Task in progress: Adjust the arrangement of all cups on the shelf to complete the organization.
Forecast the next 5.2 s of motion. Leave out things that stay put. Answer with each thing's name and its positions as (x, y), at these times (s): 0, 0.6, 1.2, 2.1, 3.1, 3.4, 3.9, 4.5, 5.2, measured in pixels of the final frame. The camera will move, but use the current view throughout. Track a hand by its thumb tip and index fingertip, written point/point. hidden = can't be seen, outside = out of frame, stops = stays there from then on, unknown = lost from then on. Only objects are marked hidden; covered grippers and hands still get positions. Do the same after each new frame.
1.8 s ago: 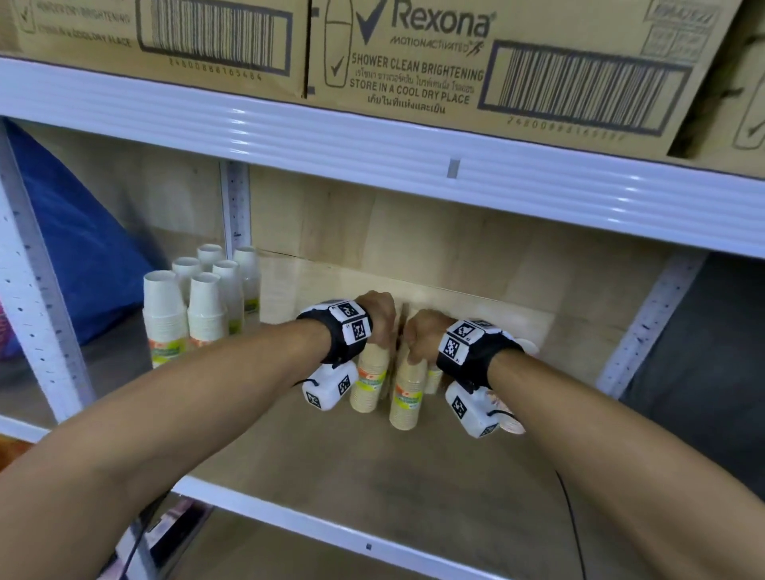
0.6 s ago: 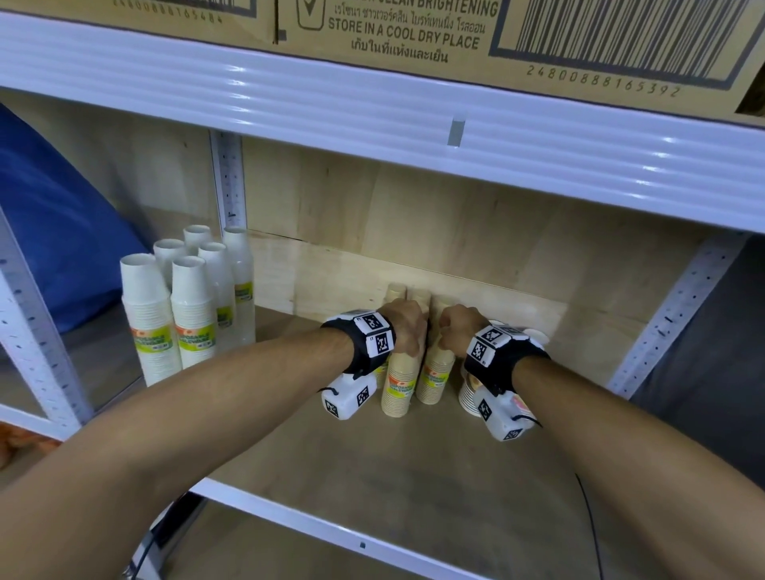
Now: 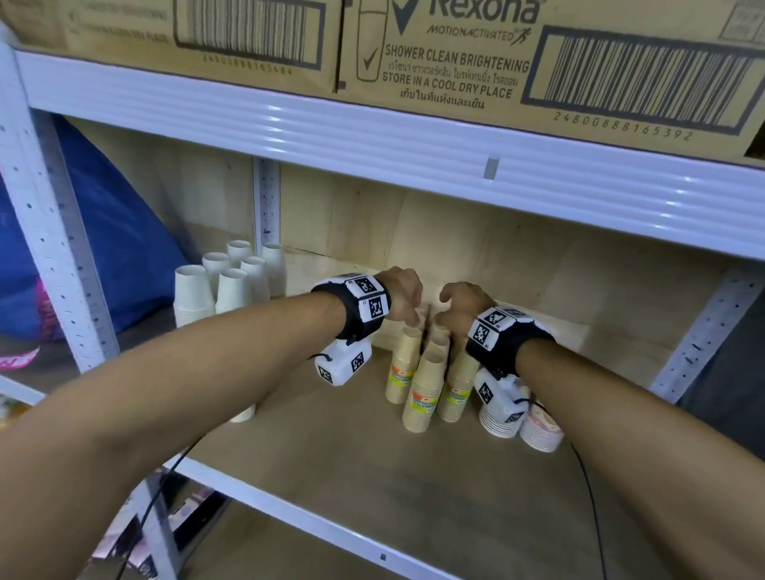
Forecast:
white paper cup stack: (194, 301) (194, 301) (155, 352) (237, 341) (337, 291) (341, 291) (340, 287) (336, 298) (336, 298)
white paper cup stack: (234, 299) (234, 299) (192, 356) (278, 342) (364, 298) (367, 297) (369, 294) (353, 316) (353, 316)
white paper cup stack: (215, 270) (215, 270) (215, 270) (215, 270) (215, 270) (215, 270) (215, 270) (215, 270) (204, 327)
white paper cup stack: (255, 282) (255, 282) (255, 282) (255, 282) (255, 282) (255, 282) (255, 282) (255, 282) (189, 321)
left hand: (420, 322)/(415, 305) (274, 224)/(260, 214) (201, 288)/(200, 269) (276, 277)/(286, 262) (354, 253)/(364, 245) (355, 249)/(360, 245) (357, 236)/(358, 232) (302, 200)/(304, 194) (224, 261)/(226, 252)
right hand: (438, 316)/(443, 300) (270, 270)/(275, 254) (206, 288)/(226, 277) (288, 287)/(301, 269) (370, 268)/(375, 254) (379, 255)/(378, 244) (378, 252)/(386, 236) (313, 237)/(322, 226) (234, 264)/(243, 253)

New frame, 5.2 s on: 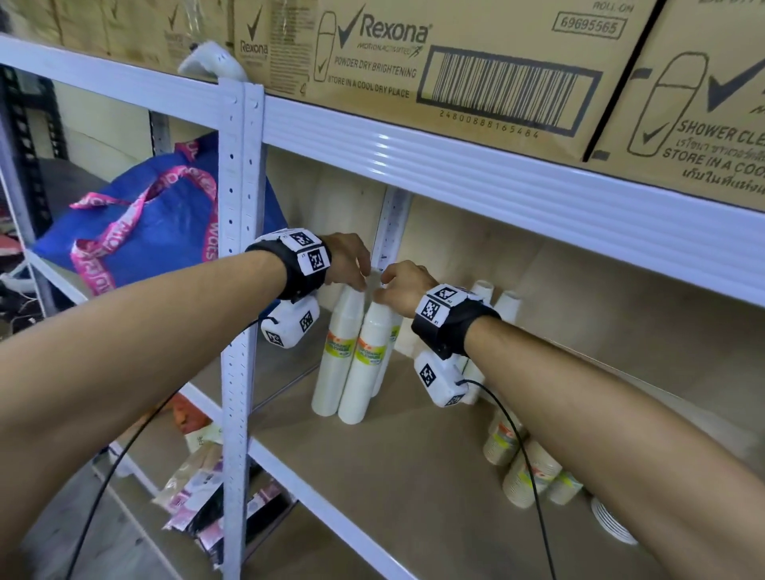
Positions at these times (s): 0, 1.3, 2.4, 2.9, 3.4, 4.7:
white paper cup stack: (338, 350) (383, 353) (455, 347) (458, 348) (452, 356) (452, 356)
white paper cup stack: (366, 361) (425, 371) (488, 356) (490, 353) (475, 366) (475, 366)
left hand: (365, 289)/(366, 279) (416, 293)/(420, 285) (480, 301)/(488, 292) (486, 299)/(491, 292) (479, 279)/(482, 268) (378, 283)/(381, 269)
right hand: (375, 293)/(380, 282) (425, 305)/(440, 287) (495, 312)/(504, 303) (498, 310)/(504, 299) (490, 287)/(504, 278) (398, 288)/(393, 275)

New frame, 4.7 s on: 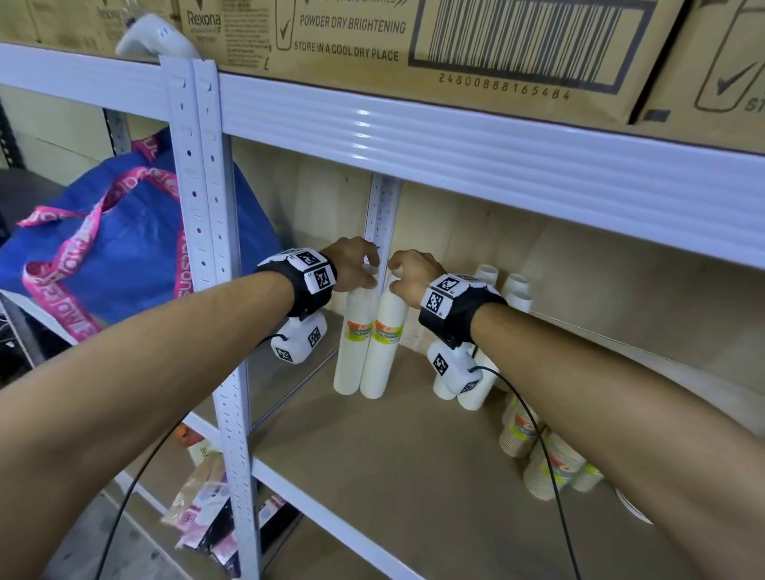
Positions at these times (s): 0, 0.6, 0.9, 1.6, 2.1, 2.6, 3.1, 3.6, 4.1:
white paper cup stack: (355, 338) (381, 344) (410, 347) (457, 356) stops
white paper cup stack: (384, 341) (416, 354) (449, 362) (499, 374) (494, 371) (490, 368) stops
left hand: (375, 280)/(376, 264) (403, 283)/(405, 271) (438, 287)/(439, 272) (487, 298)/(489, 285) (491, 300)/(489, 286) (489, 304)/(489, 287) (483, 305)/(491, 290) (482, 303)/(490, 288) (480, 304)/(489, 283)
right hand: (397, 283)/(390, 269) (424, 295)/(426, 278) (460, 303)/(463, 285) (520, 314)/(523, 299) (512, 315)/(517, 301) (506, 310)/(508, 294) (505, 309)/(501, 300) (503, 309)/(499, 300) (505, 307)/(507, 288)

